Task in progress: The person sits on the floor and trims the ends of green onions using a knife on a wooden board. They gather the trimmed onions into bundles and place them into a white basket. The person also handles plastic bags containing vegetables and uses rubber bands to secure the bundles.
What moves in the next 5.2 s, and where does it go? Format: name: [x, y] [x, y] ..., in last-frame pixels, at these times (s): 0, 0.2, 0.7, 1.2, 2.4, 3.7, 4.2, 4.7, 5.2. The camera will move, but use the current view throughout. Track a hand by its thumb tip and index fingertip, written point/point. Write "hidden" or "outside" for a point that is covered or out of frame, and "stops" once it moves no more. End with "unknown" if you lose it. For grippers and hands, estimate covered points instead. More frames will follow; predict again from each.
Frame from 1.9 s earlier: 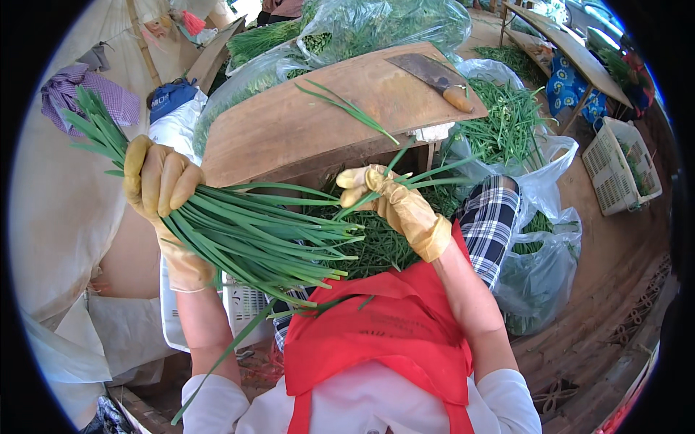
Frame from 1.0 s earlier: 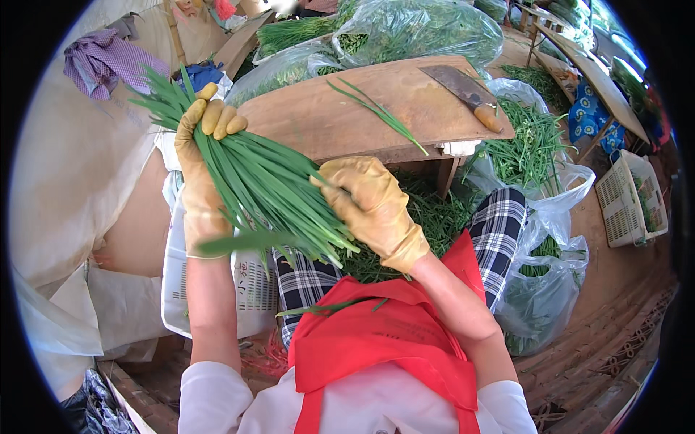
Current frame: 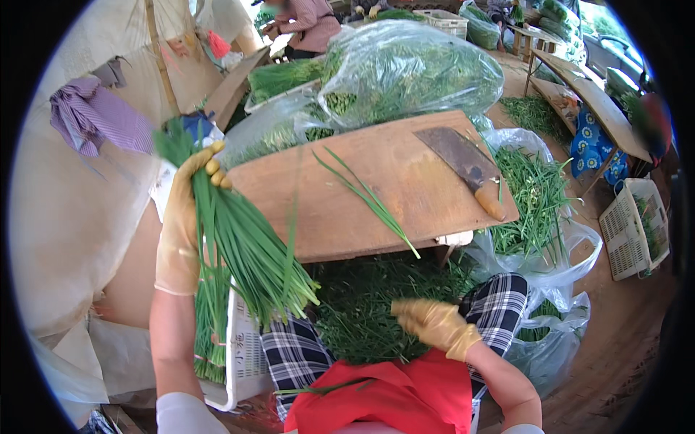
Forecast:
bunch of green onions: [241, 237] [303, 211] [357, 203] [353, 200] [357, 201] [357, 201] [339, 213] [348, 223] [349, 233]
single green onion stalk: [374, 203] [374, 203] [374, 203] hidden [422, 251] [321, 233] hidden hidden hidden
left hand: [207, 152]/[219, 146] [293, 127]/[297, 129] [275, 192]/[275, 186] [366, 240]/[389, 244] [413, 292]/[423, 291] [343, 257]/[361, 265] [350, 246]/[371, 251] [366, 278]/[383, 272] [377, 286]/[394, 281]
right hand: [403, 323]/[397, 309] [418, 247]/[426, 220] [415, 230]/[419, 206] [381, 238]/[383, 230] [421, 339]/[429, 313] [428, 324]/[423, 316] [354, 236]/[371, 205] [374, 259]/[392, 226] [312, 191]/[309, 180]

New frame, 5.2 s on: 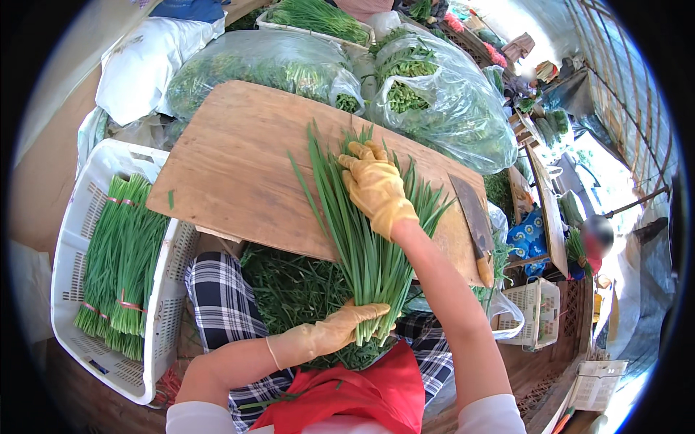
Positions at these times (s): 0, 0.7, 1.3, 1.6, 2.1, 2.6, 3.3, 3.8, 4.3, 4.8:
bunch of green onions: [371, 244] [372, 235] [375, 231] [372, 238] [375, 230] [378, 232] [376, 234] [382, 232] stops
single green onion stalk: hidden hidden hidden hidden hidden hidden hidden hidden [425, 156] [526, 152]
left hand: [384, 309]/[392, 305] [382, 304]/[396, 304] [385, 303]/[398, 304] [384, 306]/[393, 305] [386, 303]/[394, 303] [391, 307]/[395, 302] [392, 305]/[394, 302] [394, 303]/[399, 301] [390, 302]/[393, 299] [381, 290]/[387, 299]
right hand: [347, 176]/[346, 161] [339, 172]/[339, 155] [452, 188]/[451, 185] [334, 177]/[348, 158] [386, 163]/[380, 161] [396, 167]/[392, 164] [371, 163]/[363, 160] [356, 166]/[360, 155] [462, 90]/[460, 88] [626, 133]/[611, 117]

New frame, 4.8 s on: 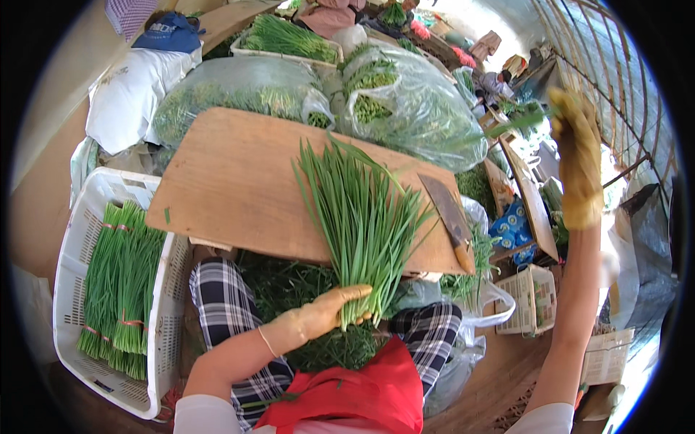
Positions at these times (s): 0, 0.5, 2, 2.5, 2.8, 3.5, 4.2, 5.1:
bunch of green onions: [363, 233] [356, 239] [361, 237] [352, 254] [346, 249] [331, 142] [283, 199] [290, 191]
single green onion stalk: [478, 139] [451, 310] [513, 351] hidden hidden hidden hidden hidden
left hand: [366, 287]/[373, 295] [351, 280]/[369, 288] [362, 267]/[379, 269] [349, 310]/[353, 303] [351, 289]/[348, 268] [320, 200]/[335, 181] [270, 184]/[245, 157] [342, 348]/[343, 335]
right hand: [570, 100]/[556, 90] [534, 284]/[527, 279] [543, 319]/[554, 307] [377, 270]/[358, 261] [360, 284]/[352, 263] [334, 183]/[337, 153] [344, 204]/[343, 176] [359, 312]/[358, 305]

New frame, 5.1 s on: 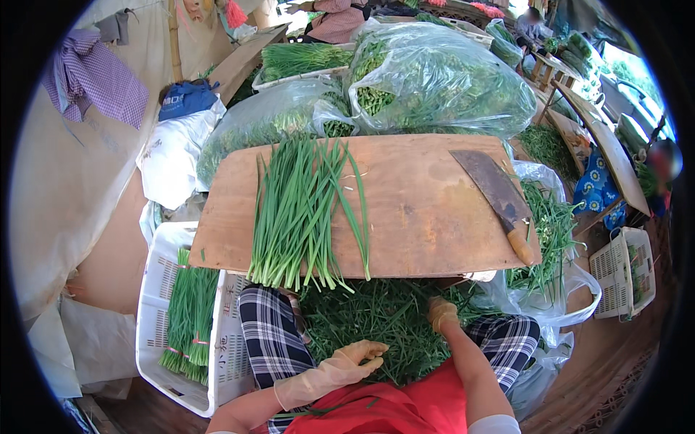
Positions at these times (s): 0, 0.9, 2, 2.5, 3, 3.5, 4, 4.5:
few thin green onion stalks: hidden [389, 353] [388, 346] [407, 352] [285, 235] hidden hidden hidden
clear plastic bag of green onions: [543, 369] [543, 369] [543, 369] [543, 369] [543, 369] [543, 369] [543, 369] [526, 369]
left hand: [382, 362]/[387, 348] [386, 356]/[394, 357] [394, 366]/[404, 362] [409, 383]/[418, 369] [299, 246]/[294, 230] [274, 236]/[262, 215] [281, 238]/[266, 216] [517, 362]/[529, 350]
right hand: [430, 316]/[430, 307] [393, 394]/[380, 382] [428, 353]/[428, 354] [402, 389]/[405, 372] [477, 381]/[476, 358] [343, 251]/[345, 237] [418, 329]/[425, 301] [481, 372]/[491, 362]

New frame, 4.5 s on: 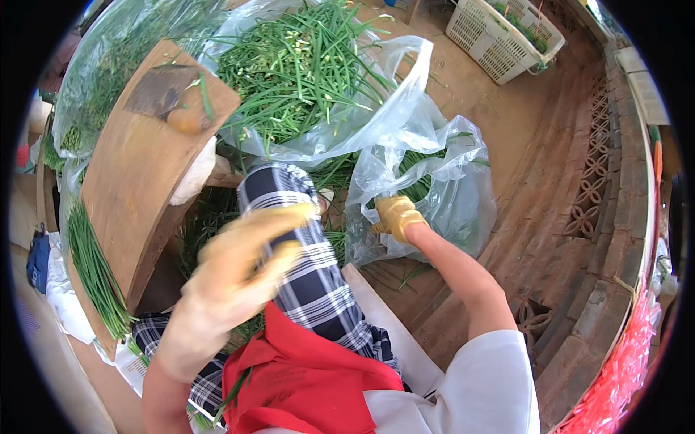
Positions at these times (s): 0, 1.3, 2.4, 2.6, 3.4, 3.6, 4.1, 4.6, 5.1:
clear plastic bag of green onions: [424, 193] [434, 210] [470, 188] [473, 173] [455, 207] [457, 211] [421, 201] [408, 194] [407, 187]
bunch of green onions: hidden [436, 163] [436, 163] [436, 163] [436, 163] [436, 163] [436, 163] [411, 201] [416, 165]
left hand: [284, 250]/[292, 218] [441, 128]/[433, 90] [427, 188]/[424, 168] [425, 195]/[423, 178] [458, 150]/[451, 150] [455, 159]/[447, 162] [410, 254]/[414, 226] [397, 263]/[388, 276] [387, 243]/[402, 242]
right hand: [380, 227]/[384, 207] [483, 203]/[486, 191] [455, 227]/[454, 209] [453, 216]/[456, 203] [459, 212]/[458, 207] [456, 212]/[452, 211] [425, 204]/[420, 204] [414, 201]/[406, 201] [391, 185]/[380, 187]

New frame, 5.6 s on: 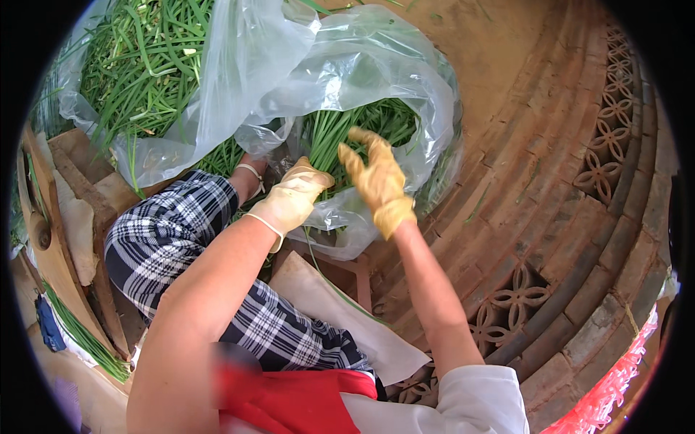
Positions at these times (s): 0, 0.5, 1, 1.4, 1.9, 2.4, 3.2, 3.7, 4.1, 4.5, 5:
bunch of green onions: [328, 139] [343, 182] [340, 181] [335, 181] [339, 173] [319, 140] [310, 155] [305, 154] [299, 157] [304, 154] [311, 157]
left hand: [315, 190]/[331, 184] [311, 190]/[325, 186] [310, 189]/[325, 184] [312, 184]/[326, 182] [327, 166]/[326, 156] [305, 169]/[326, 155] [312, 139]/[311, 142] [311, 134]/[311, 138] [311, 134]/[314, 137] [311, 129]/[314, 137] [298, 196]/[338, 169]
right hand: [343, 151]/[357, 132] [415, 229]/[413, 223] [363, 194]/[367, 192] [359, 187]/[345, 183] [343, 184]/[333, 180] [284, 176]/[318, 151] [363, 183]/[340, 185] [307, 187]/[270, 200] [281, 183]/[268, 179] [327, 175]/[317, 169] [335, 161]/[282, 142]

